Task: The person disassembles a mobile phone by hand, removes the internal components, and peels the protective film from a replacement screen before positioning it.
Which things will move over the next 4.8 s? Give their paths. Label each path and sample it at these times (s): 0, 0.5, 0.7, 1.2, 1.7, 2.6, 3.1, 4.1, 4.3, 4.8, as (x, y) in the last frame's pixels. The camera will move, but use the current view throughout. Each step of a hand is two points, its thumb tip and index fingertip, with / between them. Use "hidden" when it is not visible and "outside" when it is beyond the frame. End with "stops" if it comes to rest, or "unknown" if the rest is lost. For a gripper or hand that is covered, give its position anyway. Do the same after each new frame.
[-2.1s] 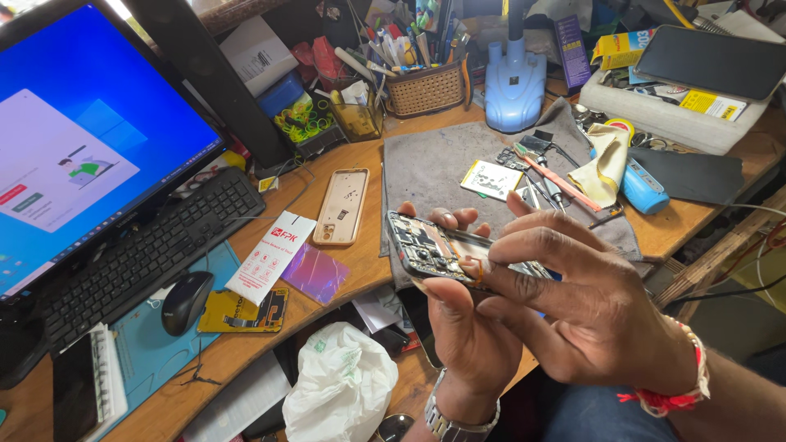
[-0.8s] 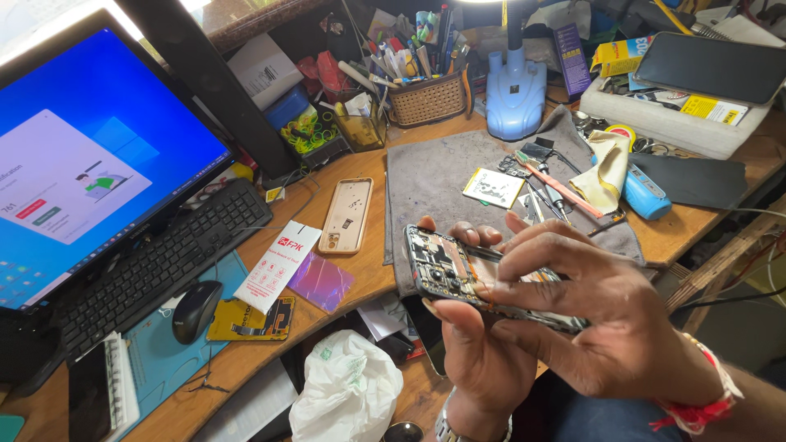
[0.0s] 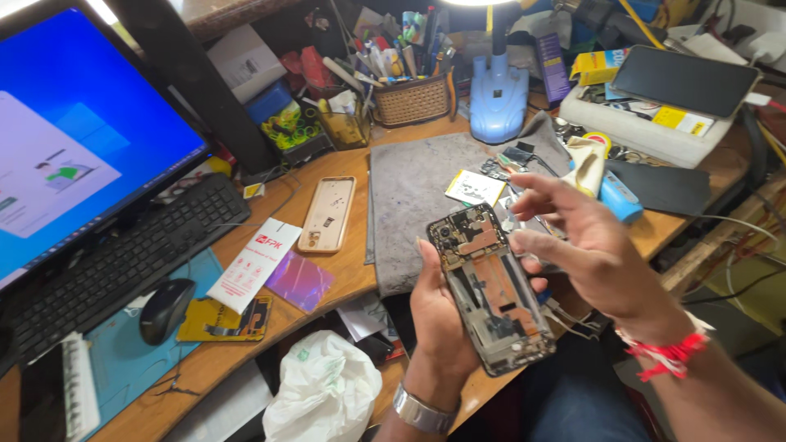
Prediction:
smartphone with open back: (489, 289) (443, 235) (419, 214) (438, 207) (432, 206) (437, 204) (431, 207) (416, 202) (419, 201) (427, 201)
white and yellow phone battery: (474, 188) (474, 188) (474, 188) (474, 188) (474, 188) (474, 188) (474, 188) (473, 144) (461, 175) (439, 200)
left hand: (415, 242)/(505, 226) (389, 206)/(453, 198) (367, 188)/(418, 177) (392, 179)/(435, 170) (402, 183)/(431, 176) (391, 182)/(435, 170) (388, 184)/(439, 175) (416, 195)/(423, 177) (416, 198)/(422, 177) (405, 200)/(418, 177)
right hand: (521, 238)/(511, 184) (532, 161)/(532, 143) (563, 157)/(563, 153) (444, 208)/(451, 201) (422, 207)/(430, 202) (425, 179)/(426, 186) (590, 122)/(590, 122) (499, 148)/(488, 137) (472, 181)/(466, 162) (447, 204)/(448, 183)

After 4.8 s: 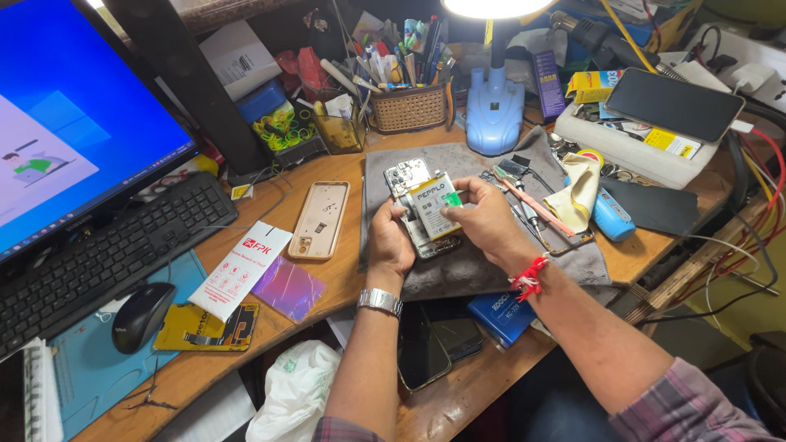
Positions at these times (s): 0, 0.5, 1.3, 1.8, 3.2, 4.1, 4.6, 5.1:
smartphone with open back: (421, 207) (421, 208) (420, 209) (421, 210) (434, 217) stops
white and yellow phone battery: (436, 207) (424, 213) (422, 217) (423, 217) (437, 228) stops
left hand: (400, 206)/(412, 183) (398, 207)/(414, 184) (414, 191)/(422, 182) (419, 197)/(426, 183) (438, 210)/(436, 193) (438, 209)/(433, 192) (439, 210)/(434, 193) (411, 193)/(439, 187)
right hand: (442, 211)/(443, 190) (430, 219)/(436, 195) (457, 219)/(442, 197) (450, 214)/(439, 200) (443, 190)/(437, 184) (439, 191)/(433, 183) (437, 188)/(436, 182) (435, 184)/(438, 169)

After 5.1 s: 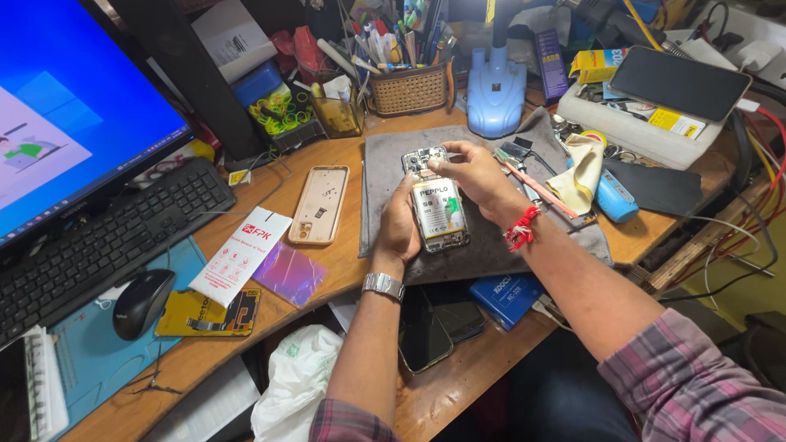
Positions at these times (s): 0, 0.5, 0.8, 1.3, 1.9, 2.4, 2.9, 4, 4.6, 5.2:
left hand: (408, 173)/(437, 167) (418, 177)/(434, 174) (416, 177)/(433, 171) (417, 178)/(432, 174) (415, 176)/(430, 174) (416, 178)/(432, 176) (421, 180)/(433, 174) (391, 173)/(435, 167) (385, 173)/(430, 164) (383, 172)/(427, 160)
right hand: (433, 164)/(436, 149) (429, 173)/(437, 148) (425, 176)/(436, 146) (429, 170)/(435, 145) (425, 177)/(435, 147) (423, 175)/(438, 145) (428, 175)/(439, 147) (441, 169)/(439, 150) (422, 174)/(443, 146) (420, 177)/(445, 144)

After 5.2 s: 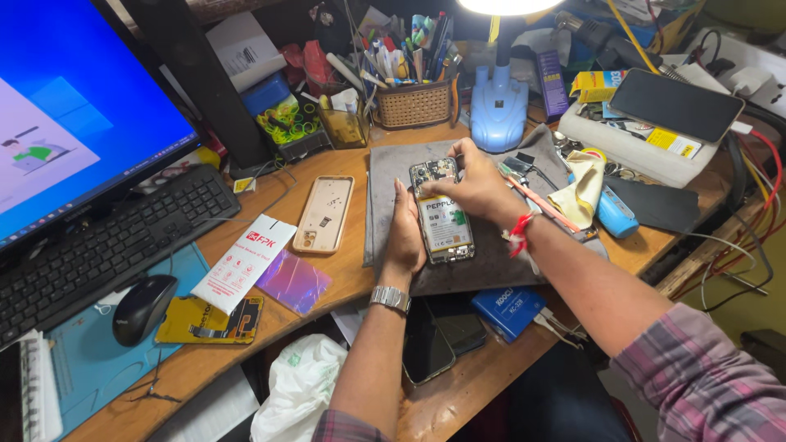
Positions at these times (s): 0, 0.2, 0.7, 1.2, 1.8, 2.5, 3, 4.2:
smartphone with open back: (442, 210) (441, 209) (442, 209) (427, 190) (447, 202) (456, 206) stops
white and yellow phone battery: (445, 221) (444, 219) (445, 219) (441, 196) hidden hidden hidden hidden
left hand: (393, 183)/(436, 172) (392, 183)/(437, 173) (387, 183)/(437, 173) (375, 172)/(426, 151) (436, 178)/(427, 180) (447, 181)/(434, 185) stops
right hand: (429, 188)/(453, 157) (440, 185)/(449, 161) (429, 190)/(455, 157) (440, 221)/(433, 182) (477, 214)/(440, 194) (463, 198)/(453, 197) (466, 197)/(456, 196) (466, 193)/(459, 193)

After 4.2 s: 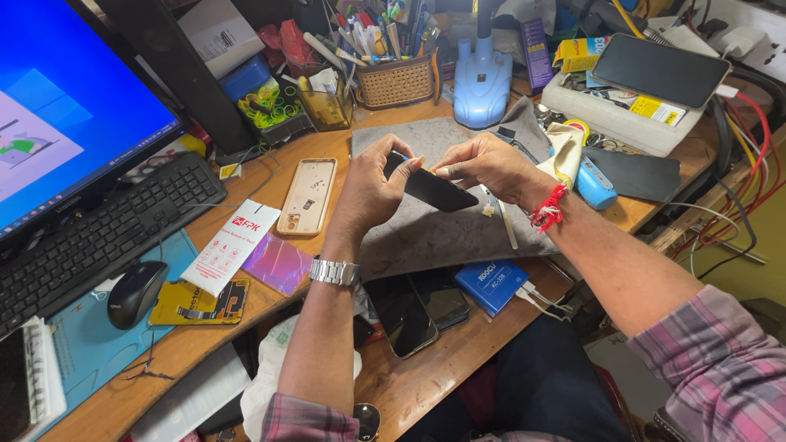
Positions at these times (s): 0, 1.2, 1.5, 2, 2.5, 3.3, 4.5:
smartphone with open back: (431, 185) (433, 185) (434, 184) (436, 183) (435, 183) (434, 183) (449, 168)
left hand: (419, 161)/(408, 164) (422, 162)/(410, 163) (422, 160)/(412, 161) (426, 156)/(415, 158) (425, 157)/(414, 158) (425, 156)/(414, 159) (438, 203)/(372, 145)
right hand: (441, 172)/(434, 173) (443, 172)/(436, 174) (444, 172)/(438, 174) (443, 174)/(440, 174) (443, 173)/(440, 172) (443, 172)/(440, 172) (466, 184)/(454, 166)

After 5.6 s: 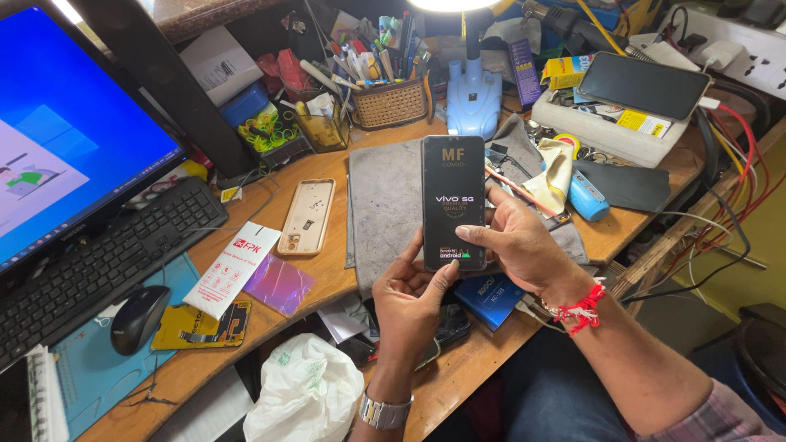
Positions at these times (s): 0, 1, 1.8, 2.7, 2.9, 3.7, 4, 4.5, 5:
smartphone with open back: (453, 203) (430, 216) (444, 219) (462, 210) (478, 203) (480, 171) (470, 168) stops
white and yellow phone battery: hidden (442, 233) (458, 231) hidden hidden hidden hidden hidden hidden
left hand: (454, 268)/(426, 225) (458, 271)/(427, 216) (465, 285)/(432, 219) (493, 270)/(407, 205) (498, 278)/(443, 229) (447, 225)/(446, 214) (433, 211)/(428, 192) (429, 217)/(429, 193) (429, 220)/(428, 203)
right hand: (461, 231)/(454, 188) (461, 232)/(439, 213) (454, 253)/(449, 180) (484, 225)/(460, 168) (517, 191)/(466, 183) (498, 164)/(476, 171) (471, 166)/(470, 160) (468, 168)/(473, 152) (468, 171)/(483, 142)

